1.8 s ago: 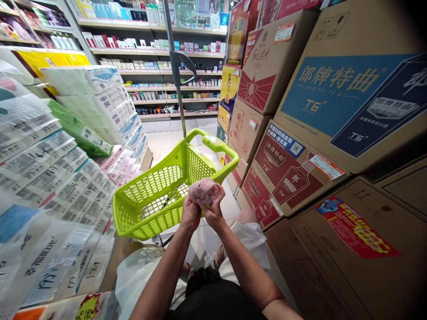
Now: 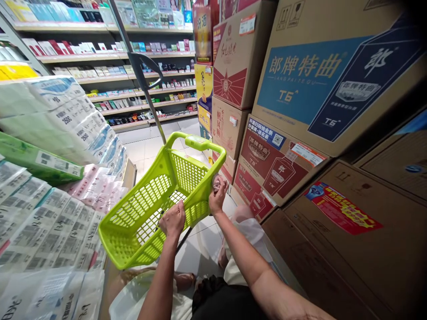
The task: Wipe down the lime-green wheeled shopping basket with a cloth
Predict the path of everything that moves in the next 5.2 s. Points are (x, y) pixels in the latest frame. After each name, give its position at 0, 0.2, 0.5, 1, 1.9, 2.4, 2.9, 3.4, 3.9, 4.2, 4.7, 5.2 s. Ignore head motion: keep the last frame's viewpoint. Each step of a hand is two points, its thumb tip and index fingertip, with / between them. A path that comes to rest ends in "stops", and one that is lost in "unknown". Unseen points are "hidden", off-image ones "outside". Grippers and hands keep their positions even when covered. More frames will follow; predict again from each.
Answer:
lime-green wheeled shopping basket: (163, 204) (164, 202) (166, 198) (166, 198) (168, 197) (167, 196) (163, 197) (162, 197) (163, 196) (163, 196) (166, 194) (167, 193)
pink cleaning cloth: (218, 184) (218, 185) (212, 181) (205, 190) (211, 180) (211, 168) (197, 179) (183, 199) (192, 193) (208, 172) (208, 182) (211, 187)
left hand: (181, 201)/(182, 213) (182, 199)/(183, 210) (185, 196)/(186, 206) (187, 194)/(188, 204) (187, 194)/(188, 203) (177, 199)/(179, 201) (172, 206)/(175, 217) (171, 206)/(174, 216) (173, 205)/(175, 215) (172, 206)/(173, 216) (175, 204)/(176, 214) (175, 203)/(176, 214)
right hand: (216, 188)/(218, 178) (216, 186)/(219, 178) (207, 185)/(212, 176) (206, 186)/(209, 179) (209, 182)/(208, 176) (209, 174)/(205, 167) (197, 184)/(190, 183) (183, 200)/(178, 197) (194, 192)/(197, 184) (207, 178)/(210, 169) (207, 186)/(208, 178) (210, 188)/(211, 182)

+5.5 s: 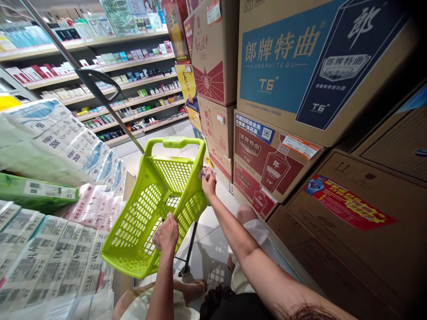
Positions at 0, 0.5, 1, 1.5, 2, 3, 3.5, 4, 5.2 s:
pink cleaning cloth: (204, 173) (200, 176) (201, 189) (192, 190) (193, 181) (190, 185) (195, 195) stops
left hand: (170, 213)/(173, 223) (171, 211)/(175, 220) (171, 211)/(175, 220) (172, 210)/(175, 220) (171, 217)/(174, 222) (164, 232)/(166, 249) (164, 232)/(169, 247) (165, 230)/(169, 245) (177, 219)/(184, 231)
right hand: (205, 179)/(205, 171) (198, 179)/(200, 174) (198, 191)/(197, 187) (191, 194)/(192, 185) (191, 185)/(189, 176) (188, 190)/(188, 179) (194, 198)/(194, 190) (197, 195)/(196, 191) (193, 197)/(193, 192)

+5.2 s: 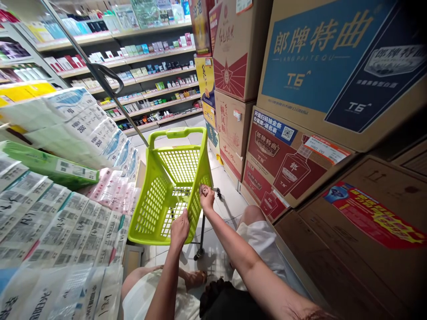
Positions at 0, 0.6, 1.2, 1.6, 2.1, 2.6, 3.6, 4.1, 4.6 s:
pink cleaning cloth: (204, 190) (199, 190) (204, 203) (202, 204) (197, 185) (195, 176) (206, 206) (205, 202) (203, 199)
left hand: (185, 209)/(191, 222) (184, 210)/(191, 221) (180, 222)/(183, 228) (184, 220)/(186, 223) (184, 226)/(190, 228) (189, 227)/(192, 234) (182, 225)/(186, 231) stops
right hand: (201, 191)/(202, 186) (196, 196)/(198, 186) (200, 205)/(200, 197) (200, 207)/(199, 198) (199, 194)/(189, 187) (197, 177)/(189, 178) (206, 210)/(202, 202) (204, 202)/(201, 195) (203, 202)/(199, 195)

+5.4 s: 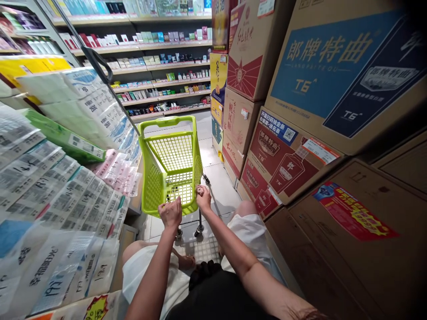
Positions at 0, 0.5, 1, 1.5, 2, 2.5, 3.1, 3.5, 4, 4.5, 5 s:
lime-green wheeled shopping basket: (171, 168) (164, 167) (159, 167) (159, 166) (159, 168) (160, 167) (159, 167) (162, 168) stops
pink cleaning cloth: (199, 190) (195, 185) (192, 181) (190, 187) (187, 175) (191, 178) (198, 191) (198, 197) (203, 192) stops
left hand: (179, 199)/(181, 206) (177, 197)/(177, 205) (175, 197)/(175, 205) (175, 197)/(176, 204) (177, 197)/(178, 206) (176, 201)/(176, 202) (170, 199)/(170, 210) (172, 201)/(173, 206) (177, 203)/(177, 207) (177, 206)/(177, 208) (177, 206)/(177, 210)
right hand: (198, 192)/(197, 185) (193, 188)/(191, 182) (191, 188)/(189, 181) (190, 194)/(185, 185) (188, 178)/(182, 181) (195, 178)/(187, 176) (198, 193)/(195, 184) (196, 198)/(198, 190) (201, 193)/(200, 185) (203, 195)/(203, 188) (204, 196)/(202, 187)

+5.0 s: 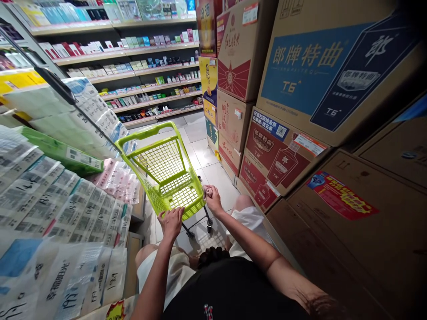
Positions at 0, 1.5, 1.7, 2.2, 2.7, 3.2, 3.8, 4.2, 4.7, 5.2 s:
pink cleaning cloth: (207, 191) (207, 194) (205, 190) (206, 184) (200, 187) (204, 192) (212, 184) (211, 188) (213, 183) (212, 177)
left hand: (182, 208)/(182, 213) (185, 202)/(185, 207) (187, 200)/(188, 204) (176, 202)/(181, 205) (184, 200)/(187, 206) (188, 199)/(191, 205) stops
right hand: (207, 196)/(205, 187) (203, 198)/(205, 192) (206, 195)/(206, 187) (206, 190)/(199, 185) (201, 190)/(196, 185) (205, 193)/(205, 185) (210, 188)/(211, 181) (211, 184)/(210, 180) (211, 183)/(211, 178) (210, 183)/(211, 177)

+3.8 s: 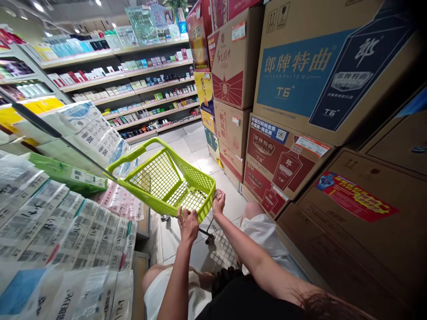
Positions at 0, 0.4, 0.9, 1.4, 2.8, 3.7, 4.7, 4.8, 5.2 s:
lime-green wheeled shopping basket: (167, 185) (166, 185) (165, 186) (165, 186) (164, 185) (163, 188) (157, 196) (156, 198) (155, 200)
left hand: (194, 214)/(198, 219) (195, 213)/(199, 218) (196, 213)/(200, 218) (197, 213)/(200, 217) (186, 207)/(187, 205) (193, 204)/(191, 200) (199, 205)/(197, 202) (201, 205)/(198, 202) (197, 205)/(196, 202)

